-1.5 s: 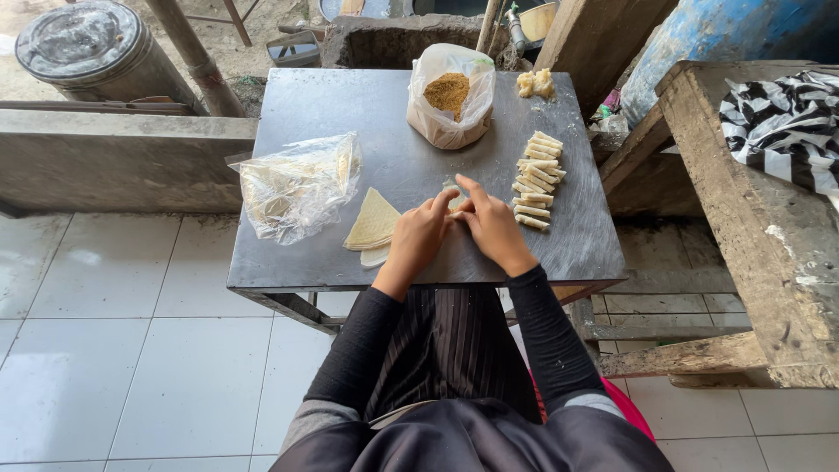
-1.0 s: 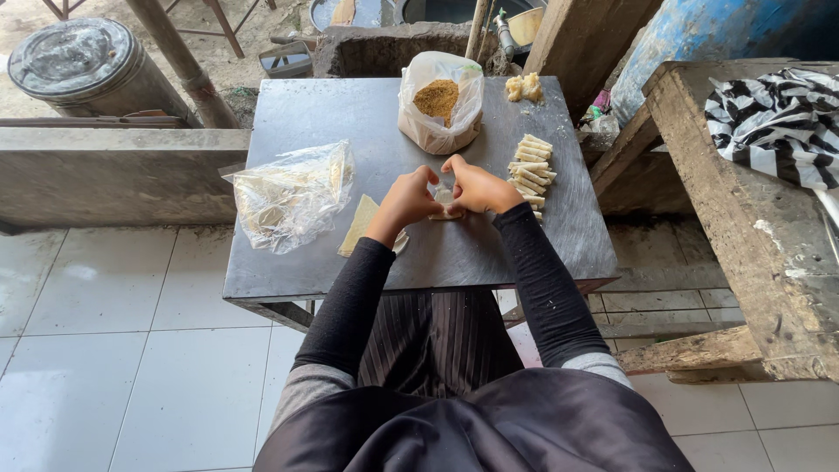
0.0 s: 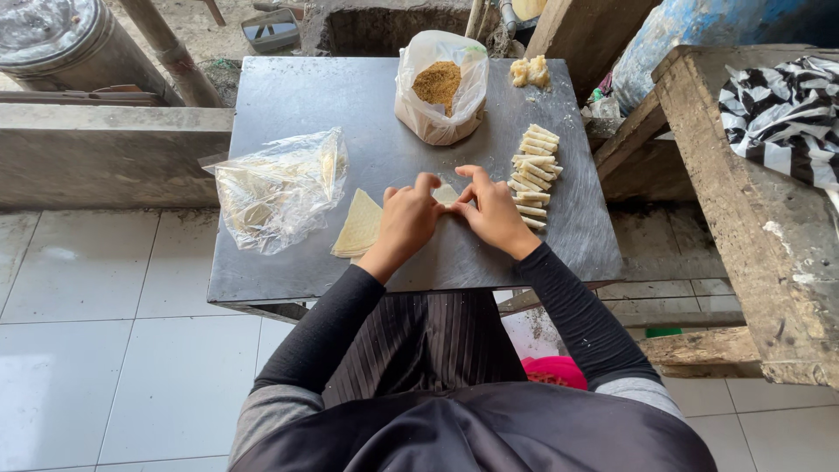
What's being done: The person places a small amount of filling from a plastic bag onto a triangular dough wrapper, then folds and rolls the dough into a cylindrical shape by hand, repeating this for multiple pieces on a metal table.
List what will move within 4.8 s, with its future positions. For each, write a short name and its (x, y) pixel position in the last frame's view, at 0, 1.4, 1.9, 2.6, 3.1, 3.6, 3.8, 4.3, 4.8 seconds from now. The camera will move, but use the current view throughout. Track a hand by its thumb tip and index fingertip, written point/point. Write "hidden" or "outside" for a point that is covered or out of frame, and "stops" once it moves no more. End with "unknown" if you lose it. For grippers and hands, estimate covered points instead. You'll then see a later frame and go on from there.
left hand: (441, 206)/(436, 184) (441, 195)/(444, 175) (441, 193)/(432, 170) (437, 188)/(442, 169) stops
right hand: (456, 207)/(461, 172) (456, 198)/(455, 165) (455, 194)/(455, 165) (454, 185)/(450, 154) (461, 182)/(442, 182) (462, 181)/(444, 180) (473, 177)/(447, 171) (475, 182)/(448, 176) (475, 182)/(449, 179)

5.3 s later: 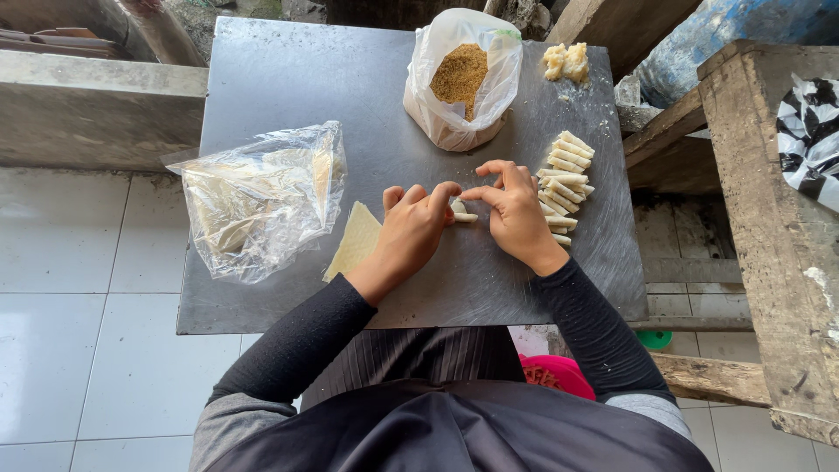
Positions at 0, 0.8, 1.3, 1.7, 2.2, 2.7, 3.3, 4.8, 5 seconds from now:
triangular dough wrapper: (461, 215) (459, 213) (456, 214) (458, 212) (458, 206) (468, 192) (569, 204) hidden hidden
triangular dough wrapper: (355, 240) (355, 240) (355, 240) (355, 240) (355, 240) (355, 240) (355, 240) (466, 237) (466, 242)
left hand: (447, 210)/(456, 192) (451, 216)/(449, 186) (452, 216)/(453, 186) (450, 207)/(447, 178) (453, 205)/(454, 179) (452, 193)/(451, 158) (380, 265)/(366, 231) (461, 262)/(477, 244) (470, 272)/(480, 253)
right hand: (493, 201)/(465, 197) (469, 217)/(476, 176) (467, 215)/(474, 172) (464, 212)/(480, 174) (465, 196)/(481, 160) (485, 193)/(495, 156) (566, 197)/(585, 169) (560, 194)/(572, 169) (544, 207)/(534, 176)

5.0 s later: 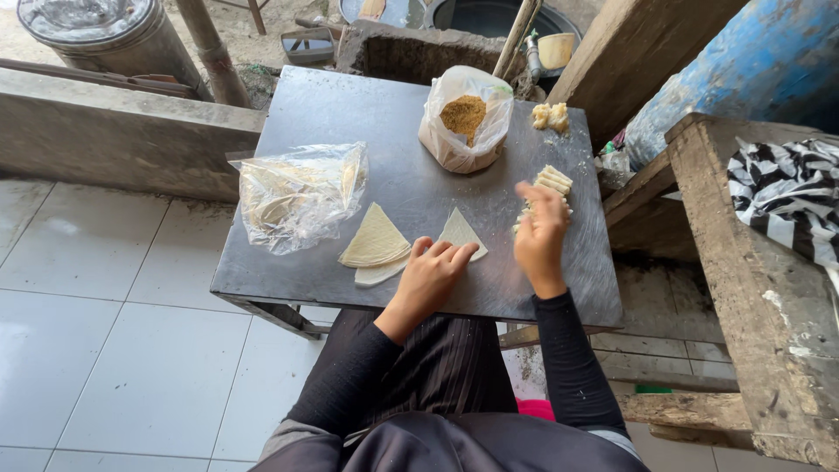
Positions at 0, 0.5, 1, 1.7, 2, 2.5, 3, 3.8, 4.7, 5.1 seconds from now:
small plastic spoon: hidden hidden hidden hidden hidden hidden (457, 121) (426, 228) (474, 116) (469, 116)
left hand: (463, 264)/(472, 246) (452, 255)/(461, 241) (448, 255)/(459, 241) (449, 254)/(461, 242) (450, 254)/(461, 240) (449, 252)/(459, 237) (449, 254)/(459, 237) (425, 238)/(407, 214) (441, 251)/(425, 214) (441, 250)/(427, 215)
right hand: (528, 215)/(520, 187) (476, 233)/(457, 210) (476, 225)/(465, 200) (476, 221)/(462, 202) (472, 224)/(456, 206) (502, 156)/(496, 125) (455, 127)/(462, 85) (444, 235)/(441, 193) (483, 100)/(473, 67) (477, 111)/(491, 71)

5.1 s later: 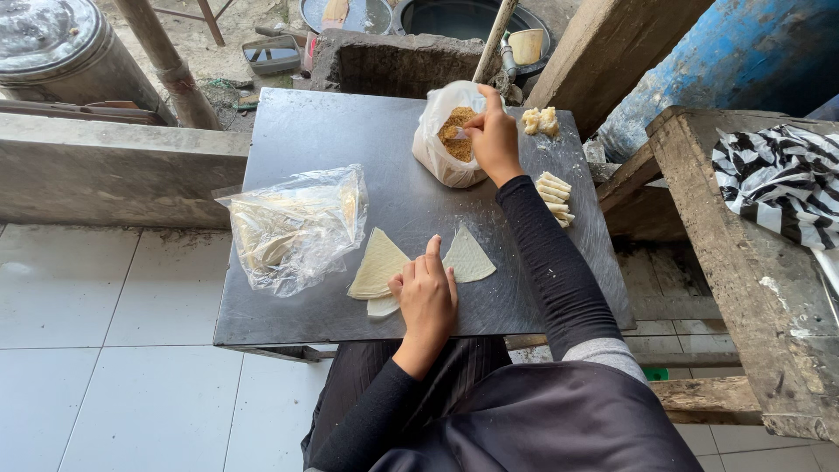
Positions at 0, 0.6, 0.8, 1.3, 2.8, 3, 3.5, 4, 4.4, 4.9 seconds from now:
small plastic spoon: (461, 132) (500, 198) (481, 245) (469, 262) (443, 134) (453, 142) stops
left hand: (449, 271)/(432, 237) (445, 267)/(433, 237) (449, 270)/(431, 235) (444, 269)/(427, 238) (458, 271)/(455, 238) (455, 270)/(456, 238) (458, 270)/(455, 239) (458, 274)/(456, 242) (459, 272)/(456, 240) (455, 272)/(463, 239)
right hand: (467, 126)/(479, 87) (514, 202)/(542, 163) (496, 245)/(515, 204) (480, 255)/(470, 223) (470, 130)/(466, 107) (483, 186)/(478, 167) (493, 268)/(499, 239) (486, 264)/(497, 236) (472, 269)/(478, 241) (468, 281)/(476, 232)

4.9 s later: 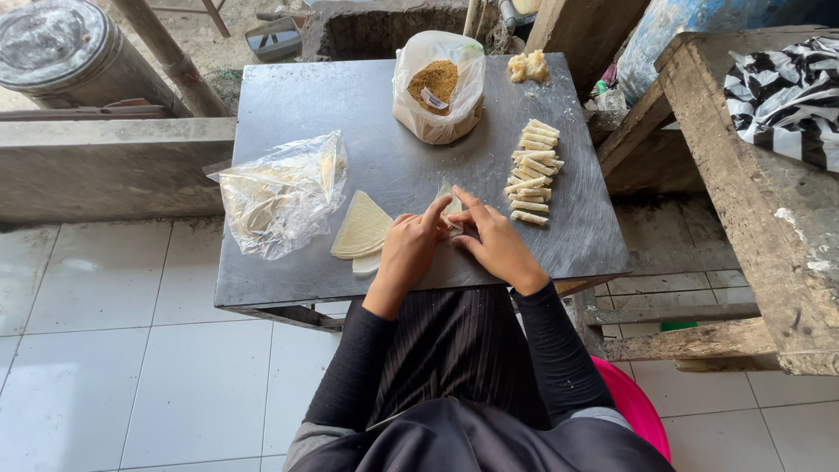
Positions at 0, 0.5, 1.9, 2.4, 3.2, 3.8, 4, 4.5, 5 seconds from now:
triangular dough wrapper: (450, 212) (451, 208) (446, 195) (448, 201) (449, 198) (450, 199) (448, 196) (451, 200) (443, 193)
left hand: (442, 230)/(446, 195) (446, 221)/(444, 190) (446, 204)/(424, 178) (440, 205)/(443, 183) (443, 199)/(444, 179) (440, 198)/(442, 180) (437, 197)/(438, 180) (443, 197)/(441, 178) (438, 184)/(422, 159)
right hand: (454, 237)/(456, 186) (455, 217)/(455, 176) (452, 202)/(459, 169) (457, 208)/(458, 174) (455, 201)/(461, 169) (454, 198)/(458, 167) (454, 198)/(461, 166) (456, 199)/(461, 165) (443, 179)/(463, 142)

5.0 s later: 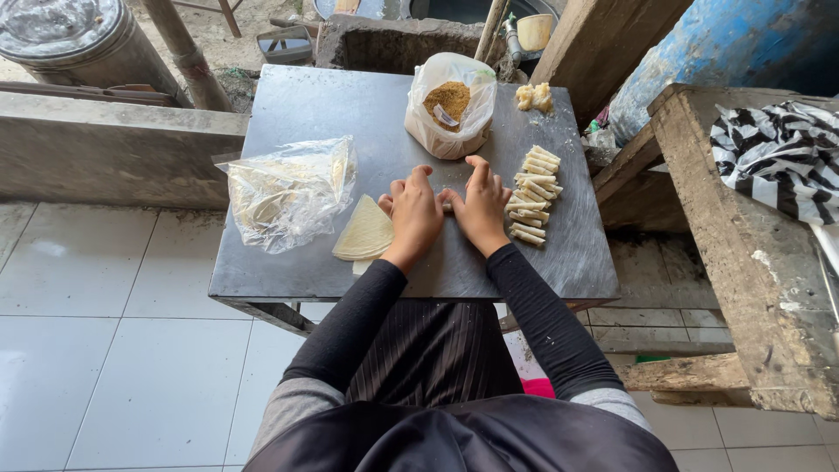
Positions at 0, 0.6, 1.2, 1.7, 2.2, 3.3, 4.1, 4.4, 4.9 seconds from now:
triangular dough wrapper: (446, 206) (438, 199) (430, 189) (434, 188) (445, 195) (529, 233) hidden hidden hidden
triangular dough wrapper: (364, 229) (364, 229) (364, 229) (364, 229) (364, 229) (380, 230) (452, 218) stops
left hand: (441, 197)/(429, 172) (431, 202)/(422, 177) (423, 195)/(407, 172) (426, 196)/(409, 171) (435, 200)/(424, 172) (381, 237)/(380, 215) (442, 245)/(440, 219) (448, 253)/(454, 239) (449, 256)/(452, 236)
right hand: (445, 194)/(468, 160) (472, 217)/(444, 183) (466, 212)/(437, 196) (465, 210)/(433, 189) (453, 199)/(462, 164) (524, 231)/(536, 205) (577, 129)/(555, 108) (549, 114)/(532, 105) (551, 114)/(530, 113)

